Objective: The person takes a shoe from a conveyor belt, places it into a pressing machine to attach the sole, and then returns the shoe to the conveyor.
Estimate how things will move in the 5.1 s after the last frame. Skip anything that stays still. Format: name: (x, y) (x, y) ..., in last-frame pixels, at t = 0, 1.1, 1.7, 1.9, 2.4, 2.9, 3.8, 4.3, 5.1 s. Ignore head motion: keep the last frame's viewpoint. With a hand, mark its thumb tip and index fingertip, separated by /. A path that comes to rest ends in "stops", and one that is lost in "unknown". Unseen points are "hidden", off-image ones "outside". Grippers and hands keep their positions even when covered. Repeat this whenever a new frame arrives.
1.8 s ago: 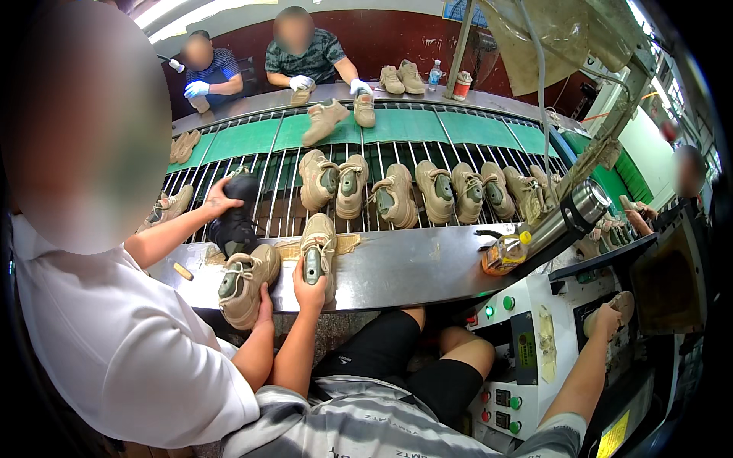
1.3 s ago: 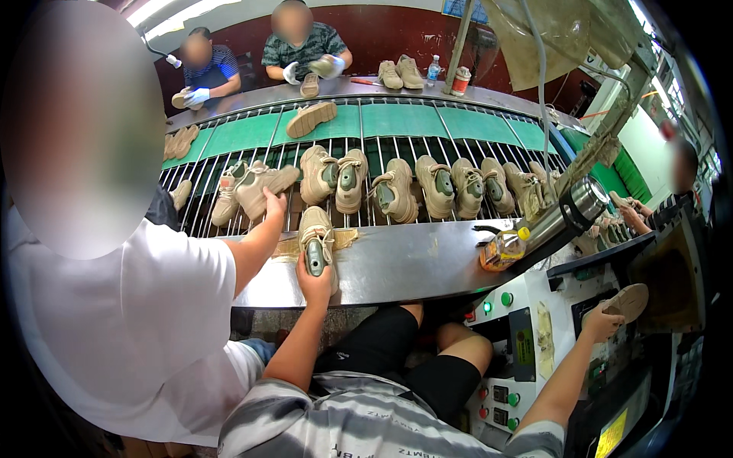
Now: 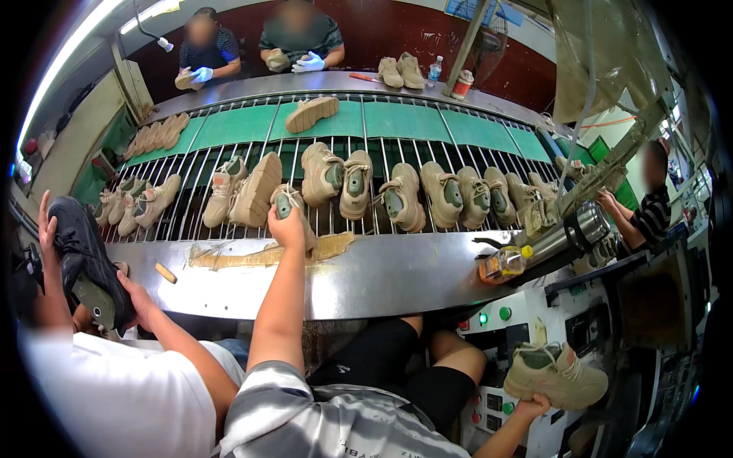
beige sneaker on green last: (291, 214) (287, 190) stops
beige sneaker on green last: (557, 378) (376, 240) (375, 249) (372, 250) (363, 261) (380, 212) (408, 190) stops
beige sneaker on green last: (403, 197) (403, 197) (403, 197) (403, 197) (398, 189) (412, 195) (439, 192) stops
black sneaker on green last: (87, 261) (87, 261) (87, 261) (87, 261) (87, 261) (87, 261) (264, 170) (239, 176) (335, 246)
left hand: (294, 209)/(278, 206) (356, 266)/(356, 244) (387, 277)/(367, 257) (392, 276)/(368, 256) (385, 286)/(367, 258) (400, 223)/(383, 200) (277, 197)/(247, 184) (217, 187)/(229, 183) (292, 264)/(309, 253)
right hand: (537, 396)/(550, 376) (394, 281)/(389, 264) (413, 285)/(413, 279) (414, 275)/(419, 265) (390, 214)/(399, 190) (417, 206)/(429, 192) (396, 283)/(404, 270) (400, 279)/(405, 269) (381, 283)/(394, 262)

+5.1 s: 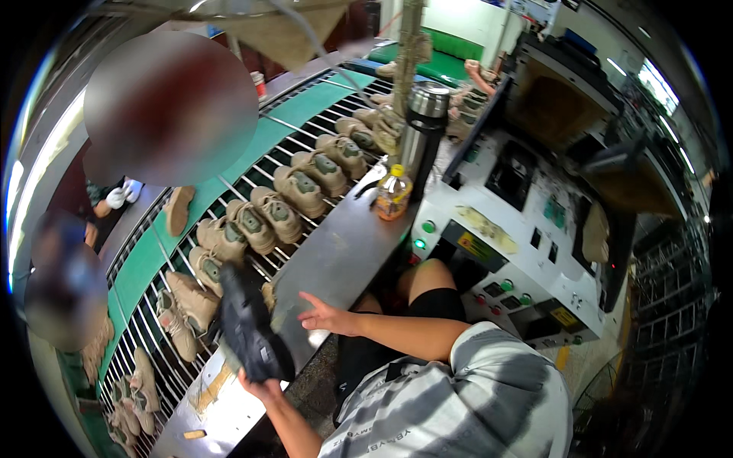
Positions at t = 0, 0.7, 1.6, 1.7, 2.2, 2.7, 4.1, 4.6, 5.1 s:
black sneaker on green last: (252, 326) (535, 172) (520, 165) (520, 165) hidden hidden hidden hidden hidden
beige sneaker on green last: (596, 232) (596, 232) (596, 232) (596, 232) (592, 234) (611, 249) (175, 333) stops
beige sneaker on green last: (179, 210) (179, 210) (179, 210) (179, 210) (179, 210) (179, 210) (179, 210) (179, 210) (197, 183)
left hand: (242, 369)/(245, 349) (364, 278)/(367, 276) (403, 245)/(396, 246) (417, 234)/(412, 234) (359, 296)/(361, 295) (371, 303)/(371, 300) (186, 337)/(178, 347) (187, 277)/(172, 279) (199, 202)/(181, 205)
right hand: (307, 320)/(303, 292) (543, 167)/(550, 161) (552, 251)/(557, 244) (576, 257)/(581, 250) (592, 225)/(597, 225) (589, 251)/(601, 259) (387, 292)/(383, 284) (308, 267)/(314, 266) (307, 272)/(313, 270)

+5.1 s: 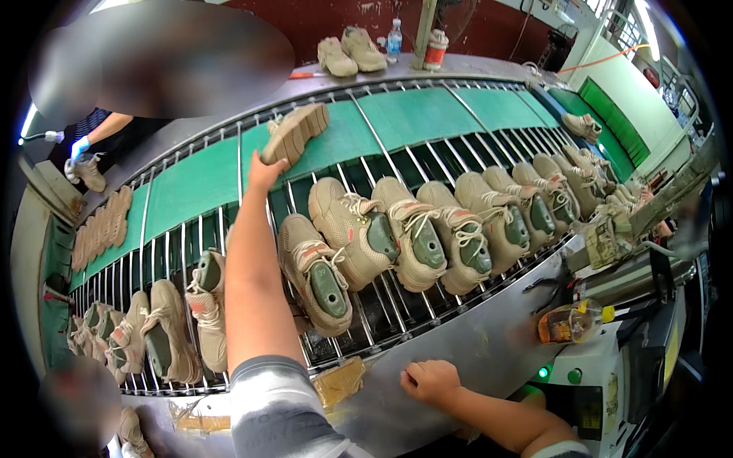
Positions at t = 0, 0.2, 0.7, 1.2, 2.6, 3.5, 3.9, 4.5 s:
beige sneaker on green last: (294, 134) (303, 133) (281, 170) outside (451, 454) stops
beige sneaker on green last: (240, 368) (240, 368) (240, 368) (240, 368) (269, 257) (259, 234) (270, 216) (267, 213)
left hand: (285, 161)/(257, 150) (300, 163)/(276, 160) (254, 191)/(260, 189) outside/(294, 435) (248, 266)/(252, 271) (250, 221)/(251, 233) (254, 210)/(247, 208) (265, 233)/(245, 206)
right hand: (407, 372)/(417, 376) (408, 375)/(418, 380) (400, 369)/(409, 372) outside outside/(474, 415) outside/(476, 417) stops

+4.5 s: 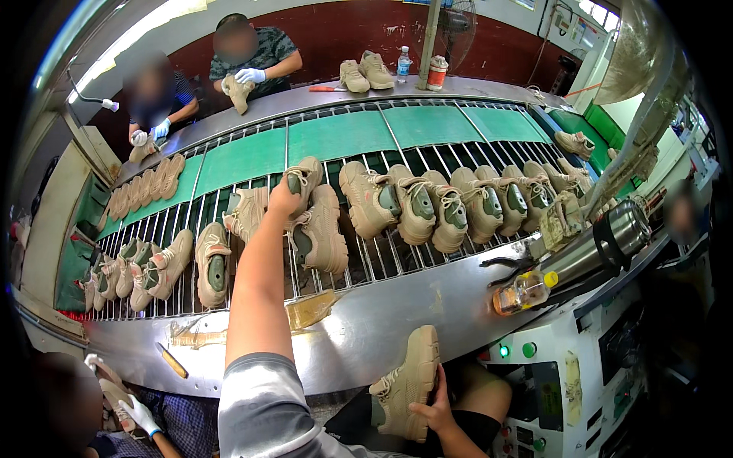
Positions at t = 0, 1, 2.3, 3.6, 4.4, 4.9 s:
beige sneaker on green last: (409, 384) (406, 382) (406, 385) (643, 428) (626, 434) (626, 434)
beige sneaker on green last: (301, 183) (286, 236) (287, 235) (320, 240) stops
left hand: (298, 196)/(286, 175) (297, 269)/(273, 263) (301, 255)/(273, 246) (367, 347)/(368, 344) outside (384, 366)/(384, 364)

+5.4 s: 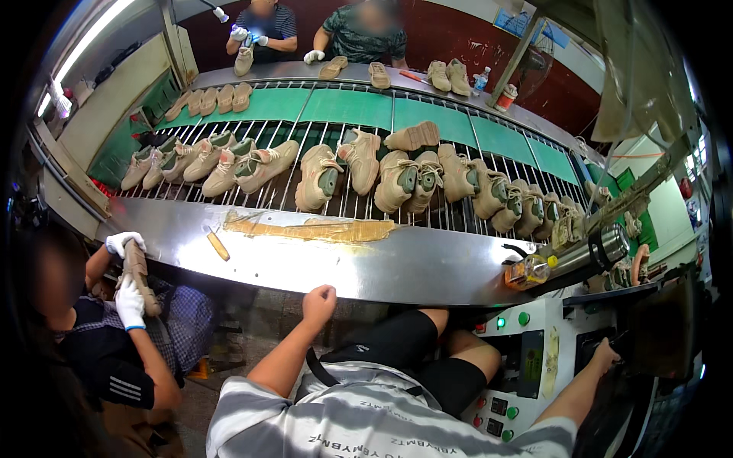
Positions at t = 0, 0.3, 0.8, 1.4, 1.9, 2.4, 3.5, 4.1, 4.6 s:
black sneaker on green last: (624, 343) (613, 374) (403, 223) (271, 200) (289, 179) (285, 185) (289, 189) stops
beige sneaker on green last: (361, 158) (361, 158) (361, 158) (364, 156) (366, 152) (406, 183) (467, 343) (618, 357) (603, 353)
left hand: (334, 291)/(334, 292) (413, 315)/(415, 311) (368, 248)/(374, 236) (275, 226)/(255, 211) (292, 206)/(269, 194) (284, 208)/(263, 199) (437, 333)/(445, 325) (462, 334)/(462, 336) (466, 331)/(468, 332)
right hand: (606, 341)/(618, 361) (590, 357)/(599, 375) (407, 258)/(401, 247) (368, 182)/(395, 174) (371, 168)/(391, 150) (423, 182)/(423, 138) (467, 352)/(484, 331) (625, 348)/(637, 359) (603, 344)/(610, 357)

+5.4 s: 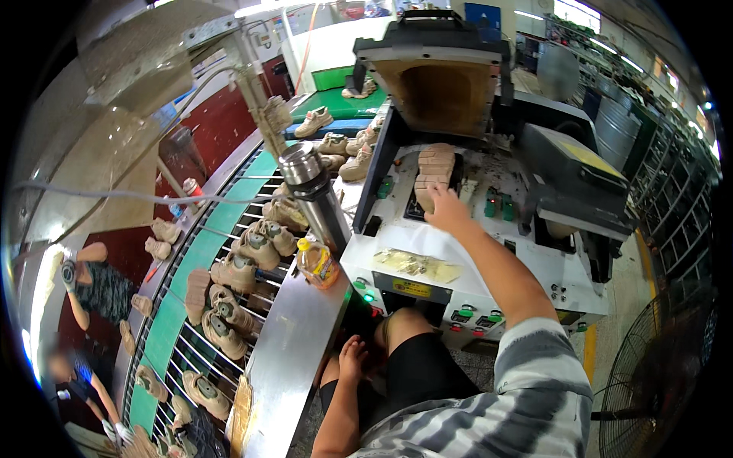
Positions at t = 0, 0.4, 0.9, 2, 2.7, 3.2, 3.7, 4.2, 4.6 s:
beige sneaker on green last: (559, 227) (559, 227) (553, 207) (241, 358) (215, 356) stops
beige sneaker on green last: (434, 176) (428, 190) (428, 190) hidden hidden hidden hidden hidden hidden
beige sneaker on green last: (197, 295) (197, 295) (197, 295) (197, 295) (206, 282) (212, 276) (227, 348) (380, 315) (561, 226)
left hand: (353, 342)/(356, 336) (347, 292)/(357, 284) (360, 349)/(365, 345) (246, 377)/(240, 361) (205, 304)/(183, 297) (208, 291)/(196, 276) (211, 396)/(216, 374) (363, 365)/(380, 358) (338, 376)/(342, 375)
right hand: (429, 216)/(432, 191) (535, 242)/(540, 235) (553, 201)/(564, 201) (327, 365)/(319, 350) (296, 334)/(302, 333) (294, 333)/(301, 333) (290, 334)/(290, 332) (407, 314)/(373, 304) (562, 227)/(587, 201)

